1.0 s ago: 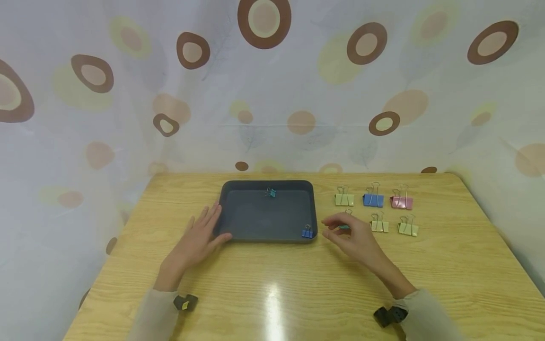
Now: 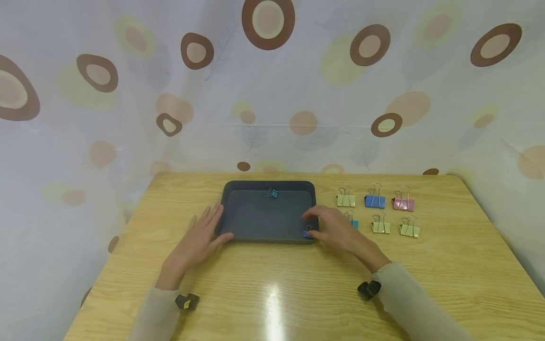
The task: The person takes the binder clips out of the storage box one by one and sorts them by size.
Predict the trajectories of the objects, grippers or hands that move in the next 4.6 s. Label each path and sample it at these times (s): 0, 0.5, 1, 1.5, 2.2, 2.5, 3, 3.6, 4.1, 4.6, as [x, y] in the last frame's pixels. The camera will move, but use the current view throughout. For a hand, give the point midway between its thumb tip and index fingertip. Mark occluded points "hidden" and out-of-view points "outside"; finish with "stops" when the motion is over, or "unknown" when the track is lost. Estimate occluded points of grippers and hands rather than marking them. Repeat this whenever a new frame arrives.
small blue binder clip: [307, 235] [306, 233] [306, 234] [305, 232] [309, 227] [314, 229] [321, 238] [337, 237] [356, 240] [369, 242]
right hand: [309, 225] [308, 228] [310, 231] [306, 231] [309, 226] [314, 229] [322, 236] [339, 234] [360, 235] [374, 239]

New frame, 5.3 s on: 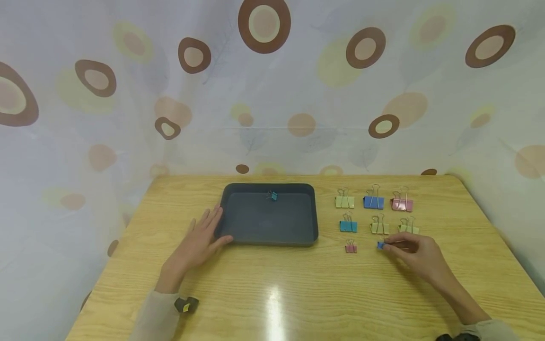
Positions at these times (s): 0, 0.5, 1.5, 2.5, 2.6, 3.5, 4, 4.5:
right hand: [386, 242] [386, 246] [347, 222] [289, 204] [287, 202] [276, 196] [275, 199] [281, 200]

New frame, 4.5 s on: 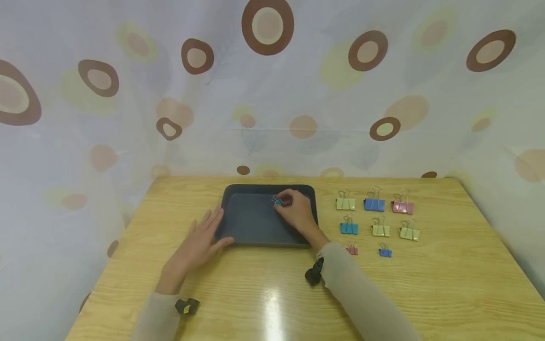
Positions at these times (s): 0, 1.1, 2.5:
small teal binder clip: [278, 201] [297, 217] hidden
right hand: [282, 201] [303, 215] unknown

